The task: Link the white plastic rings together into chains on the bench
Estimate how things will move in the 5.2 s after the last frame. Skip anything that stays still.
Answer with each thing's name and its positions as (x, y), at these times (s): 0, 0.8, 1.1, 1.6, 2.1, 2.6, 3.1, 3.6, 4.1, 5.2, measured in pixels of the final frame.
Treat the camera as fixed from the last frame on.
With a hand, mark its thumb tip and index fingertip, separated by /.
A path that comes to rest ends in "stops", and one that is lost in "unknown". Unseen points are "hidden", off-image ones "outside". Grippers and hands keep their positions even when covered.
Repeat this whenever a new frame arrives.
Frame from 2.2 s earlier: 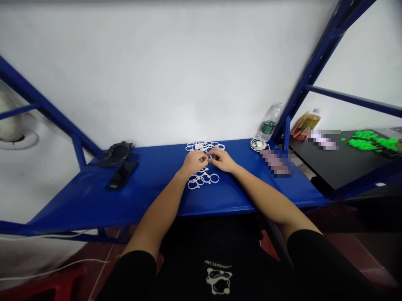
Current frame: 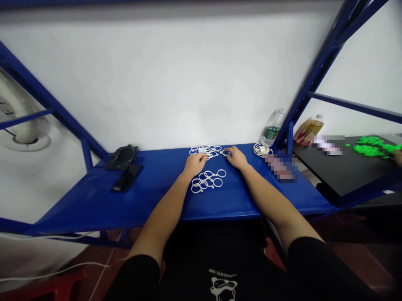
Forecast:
white plastic ring: hidden (230, 148) (228, 147) (218, 151) (218, 150) (213, 156) (212, 157) (211, 158) hidden hidden
right hand: (228, 155)/(224, 149) (232, 151)/(230, 151) (228, 149)/(226, 149) (220, 153)/(218, 152) (221, 152)/(219, 150) (214, 158)/(211, 151) (213, 160)/(210, 156) (215, 160)/(212, 162) (218, 163)/(211, 158) (214, 161)/(210, 160)

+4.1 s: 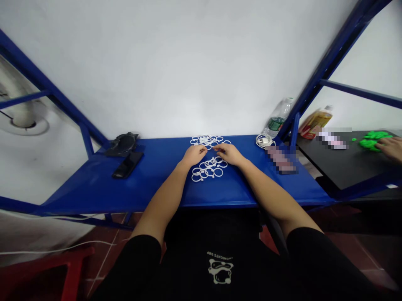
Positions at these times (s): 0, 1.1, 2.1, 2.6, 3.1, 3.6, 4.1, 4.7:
white plastic ring: hidden hidden (207, 147) (209, 148) (214, 148) (214, 150) (215, 157) (215, 157)
left hand: (206, 151)/(208, 152) (212, 152)/(213, 152) (202, 150)/(204, 147) (204, 150)/(206, 148) (210, 148)/(213, 143) (212, 145)/(215, 144) (213, 152)/(212, 153) (213, 153)/(213, 146)

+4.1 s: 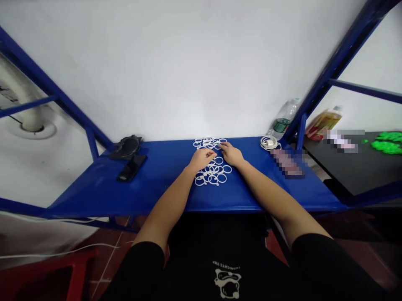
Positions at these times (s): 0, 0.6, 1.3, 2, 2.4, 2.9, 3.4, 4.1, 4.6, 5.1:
white plastic ring: hidden hidden hidden hidden hidden (223, 141) (219, 143) (217, 152) (215, 152) (209, 157)
left hand: (217, 155)/(216, 156) (217, 156)/(216, 149) (216, 153)/(218, 150) (215, 149)/(216, 149) (216, 149)/(216, 151) (209, 151)/(213, 151) (205, 141)/(209, 145) (217, 153)/(217, 154) (215, 152)/(216, 154) (201, 152)/(199, 147)
right hand: (224, 151)/(219, 146) (223, 150)/(219, 145) (218, 150)/(218, 150) (218, 150)/(215, 149) (218, 150)/(216, 150) (226, 144)/(222, 140) (222, 145)/(220, 144) (217, 152)/(215, 152) (216, 151)/(214, 152) (219, 152)/(217, 152)

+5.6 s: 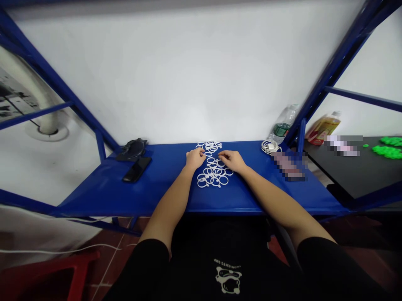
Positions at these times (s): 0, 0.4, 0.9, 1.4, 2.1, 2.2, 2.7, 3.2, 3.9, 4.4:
white plastic ring: (207, 154) (216, 149) (216, 150) hidden hidden hidden hidden hidden hidden hidden
white plastic ring: hidden hidden hidden (217, 149) (213, 146) (210, 148) (211, 148) (210, 159) hidden hidden
left hand: (203, 155)/(205, 151) (214, 151)/(217, 150) (212, 151)/(214, 151) (209, 150)/(211, 150) (212, 152)/(214, 151) (210, 151)/(214, 150) (211, 152)/(213, 152) (207, 153)/(208, 154) (212, 155)/(210, 150) (210, 150)/(212, 151)
right hand: (220, 156)/(217, 156) (218, 156)/(216, 145) (219, 154)/(218, 143) (224, 150)/(220, 144) (215, 148)/(213, 145) (213, 150)/(211, 147) (213, 150)/(212, 150) (217, 154)/(211, 153) (214, 157)/(216, 157) (216, 148)/(217, 150)

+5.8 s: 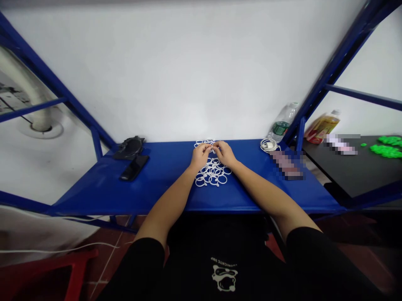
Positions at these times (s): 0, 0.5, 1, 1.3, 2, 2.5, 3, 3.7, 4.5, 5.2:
white plastic ring: hidden hidden hidden hidden hidden hidden (218, 149) (210, 147) (221, 154) hidden
left hand: (210, 147)/(212, 147) (206, 146)/(209, 149) (209, 153)/(210, 154) (211, 152)/(210, 149) (208, 148)/(209, 149) (209, 148)/(210, 150) (207, 151)/(209, 155) (212, 150)/(210, 153) (205, 153)/(209, 149) (202, 151)/(203, 150)
right hand: (213, 147)/(212, 148) (219, 149)/(216, 144) (218, 151)/(217, 152) (215, 148)/(212, 149) (213, 148)/(209, 145) (213, 147)/(210, 146) (222, 150)/(224, 150) (212, 150)/(212, 151) (226, 144)/(222, 145) (212, 153)/(208, 150)

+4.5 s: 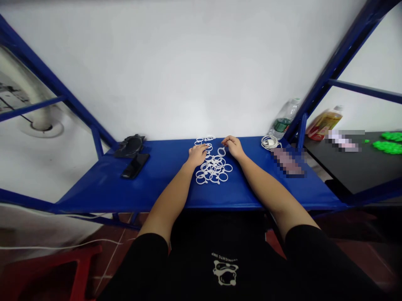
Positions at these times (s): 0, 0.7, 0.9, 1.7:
right hand: (226, 142)/(223, 143) (212, 151)/(208, 148) (213, 148)/(209, 142) (213, 146)/(210, 145)

